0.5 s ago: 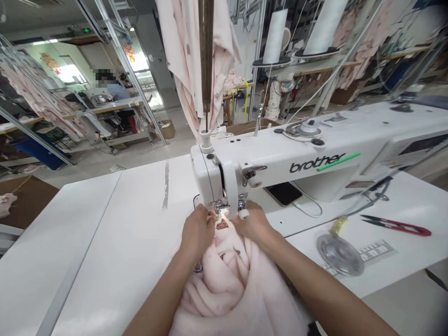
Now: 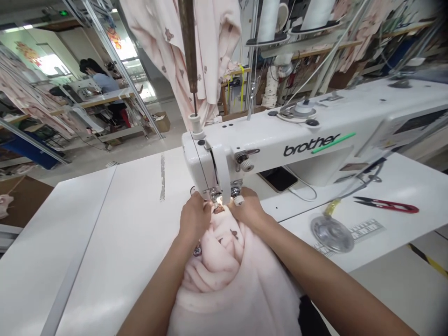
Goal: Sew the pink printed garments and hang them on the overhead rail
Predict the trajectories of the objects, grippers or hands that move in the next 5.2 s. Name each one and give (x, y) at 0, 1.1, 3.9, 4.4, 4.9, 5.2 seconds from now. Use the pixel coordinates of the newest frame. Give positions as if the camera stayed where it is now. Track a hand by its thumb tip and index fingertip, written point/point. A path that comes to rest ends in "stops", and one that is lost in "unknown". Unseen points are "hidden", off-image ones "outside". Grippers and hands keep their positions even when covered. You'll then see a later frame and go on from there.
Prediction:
right hand: (229, 199)/(230, 201) (233, 192)/(229, 188) unknown

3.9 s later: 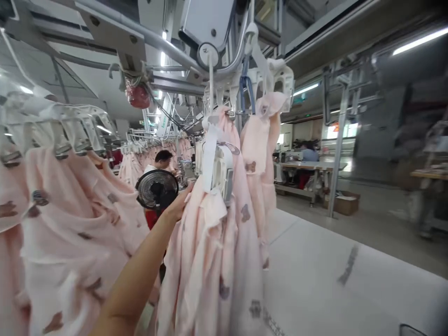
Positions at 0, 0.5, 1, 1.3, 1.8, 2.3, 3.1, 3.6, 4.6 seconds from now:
pink printed fleece garment: (196, 261) (191, 266) (221, 260) outside outside outside outside outside outside
left hand: (194, 184)/(199, 191) (189, 176)/(183, 177) (360, 75)/(411, 37) (317, 178)/(300, 171) outside outside outside outside outside

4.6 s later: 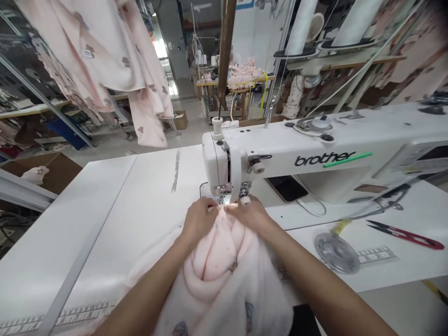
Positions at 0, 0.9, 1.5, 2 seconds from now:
left hand: (215, 207)/(218, 208) (213, 203)/(217, 205) (214, 201)/(216, 204) (214, 198)/(216, 196)
right hand: (228, 205)/(231, 208) (231, 201)/(233, 204) (234, 199)/(234, 202) (233, 196)/(233, 199)

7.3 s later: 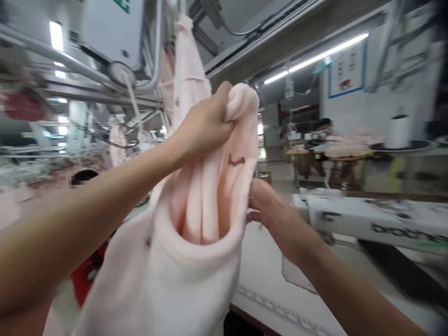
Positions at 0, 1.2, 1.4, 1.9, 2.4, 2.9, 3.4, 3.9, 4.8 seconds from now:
pink printed fleece garment: (193, 233) (296, 314) (301, 328) (299, 330) (288, 319) (305, 320) (306, 315) (308, 310) (311, 312)
right hand: (253, 196)/(239, 190) (312, 282)/(300, 270) (309, 291)/(304, 286) (300, 289)/(302, 296) (302, 295)/(297, 283) (317, 280)/(308, 283) (317, 259)/(316, 265) (318, 256)/(319, 264) (323, 258)/(323, 264)

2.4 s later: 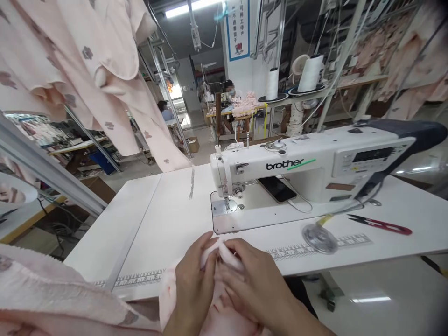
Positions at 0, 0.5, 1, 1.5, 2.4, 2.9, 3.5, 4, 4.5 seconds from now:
pink printed fleece garment: (218, 301) (232, 287) (232, 260) (233, 254) (235, 253) (232, 263) (235, 266) (232, 264) (236, 263)
left hand: (211, 250)/(208, 236) (222, 236)/(229, 229) (223, 209)/(227, 210) (224, 205)/(226, 208) (224, 203)/(226, 205) (223, 204)/(226, 205) stops
right hand: (227, 265)/(222, 253) (236, 237)/(231, 245) (234, 208)/(234, 213) (235, 205)/(236, 210) (238, 204)/(238, 209) (235, 202)/(236, 204) stops

